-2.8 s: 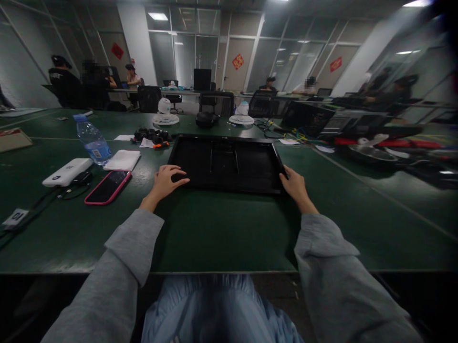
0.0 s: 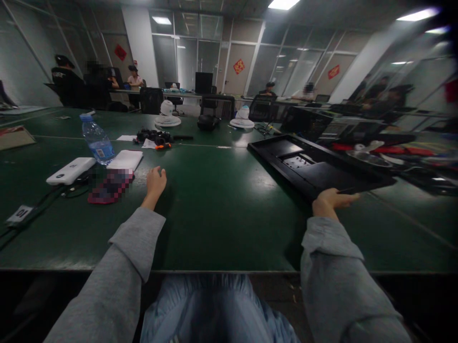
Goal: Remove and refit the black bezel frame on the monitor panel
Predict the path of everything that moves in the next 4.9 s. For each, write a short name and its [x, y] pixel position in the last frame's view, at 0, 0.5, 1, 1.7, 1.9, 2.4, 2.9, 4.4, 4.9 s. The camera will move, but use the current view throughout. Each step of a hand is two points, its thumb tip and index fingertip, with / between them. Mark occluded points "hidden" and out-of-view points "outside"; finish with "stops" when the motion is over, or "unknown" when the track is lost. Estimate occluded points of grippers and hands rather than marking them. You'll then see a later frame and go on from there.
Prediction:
black rectangular bezel frame: [309, 165] [333, 172] [291, 165] [230, 154] [223, 166] [224, 171] [224, 173] [227, 154] [226, 125]
black monitor back panel: [309, 167] [333, 173] [334, 174] [334, 174] [334, 174] [334, 174] [334, 174] hidden [322, 168]
left hand: [163, 170]/[162, 168] [163, 170]/[161, 167] [163, 170]/[162, 167] [168, 166]/[168, 162] [167, 170]/[168, 170] [172, 175]/[172, 177] [173, 177]/[172, 177] [188, 178]/[185, 175] [185, 167]/[180, 167]
right hand: [334, 193]/[358, 193] [354, 199]/[387, 208] unknown

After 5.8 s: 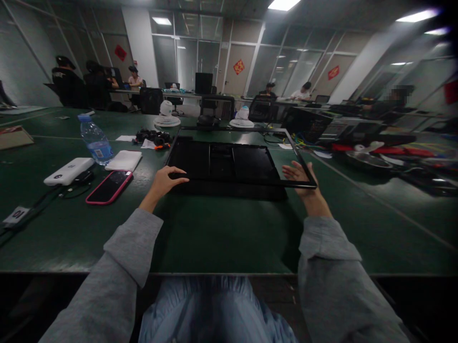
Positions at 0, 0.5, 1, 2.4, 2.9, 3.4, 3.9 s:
black rectangular bezel frame: [232, 154] [225, 162] [222, 165] stops
left hand: [187, 179]/[184, 174] [186, 188]/[182, 184] [187, 190]/[183, 187] [169, 172]/[167, 174] [168, 170]/[168, 174] [167, 171]/[165, 174] [163, 169]/[163, 171]
right hand: [300, 162]/[288, 164] [280, 172]/[281, 164] [276, 177]/[276, 169] [278, 174]/[279, 169] [278, 175]/[278, 170] [278, 176]/[279, 171] [272, 179]/[272, 171]

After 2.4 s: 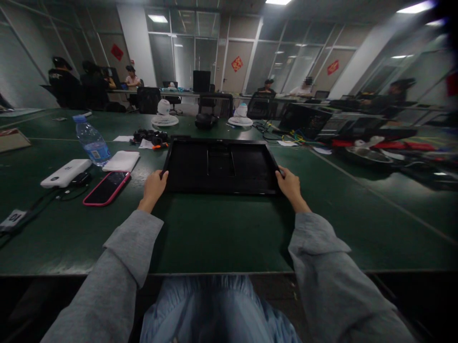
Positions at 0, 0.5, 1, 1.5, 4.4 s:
black rectangular bezel frame: [221, 165] [221, 164] [220, 164] [219, 165] [230, 148]
black monitor back panel: [221, 166] [221, 165] [220, 165] [219, 166] [335, 170]
left hand: [167, 172]/[165, 174] [166, 170]/[166, 174] [165, 171]/[163, 174] [160, 170]/[161, 171] [166, 169]/[165, 165]
right hand: [277, 172]/[278, 167] [277, 173]/[277, 167] [277, 173]/[278, 169] [271, 177]/[271, 169] [286, 167]/[297, 154]

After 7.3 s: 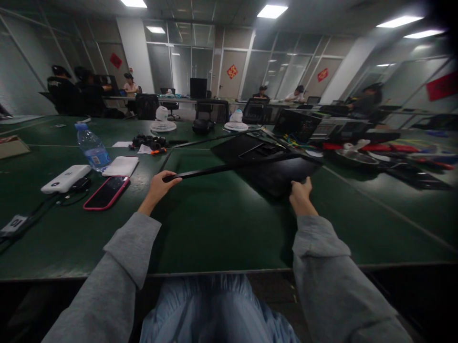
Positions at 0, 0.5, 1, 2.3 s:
black rectangular bezel frame: [228, 151] [227, 152] [226, 162] [223, 169]
left hand: [181, 178]/[176, 176] [182, 180]/[177, 177] [184, 185]/[180, 180] [170, 178]/[167, 173]

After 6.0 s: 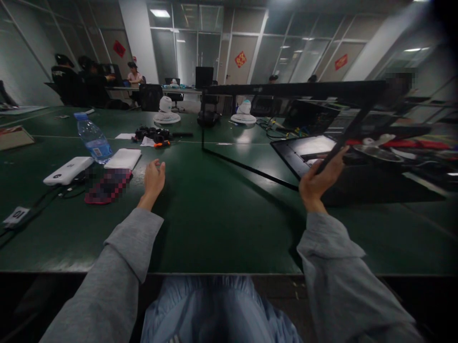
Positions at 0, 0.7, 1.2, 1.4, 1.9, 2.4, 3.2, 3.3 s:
black rectangular bezel frame: hidden [226, 151] [223, 166] [223, 169] [223, 169] [223, 167] [234, 140] [230, 145]
left hand: [163, 164]/[159, 160] [167, 168]/[167, 167] [170, 174]/[168, 175] [170, 174]/[168, 176] [170, 175]/[168, 175] [170, 173]/[169, 174] [166, 162]/[162, 155] [166, 163]/[164, 156]

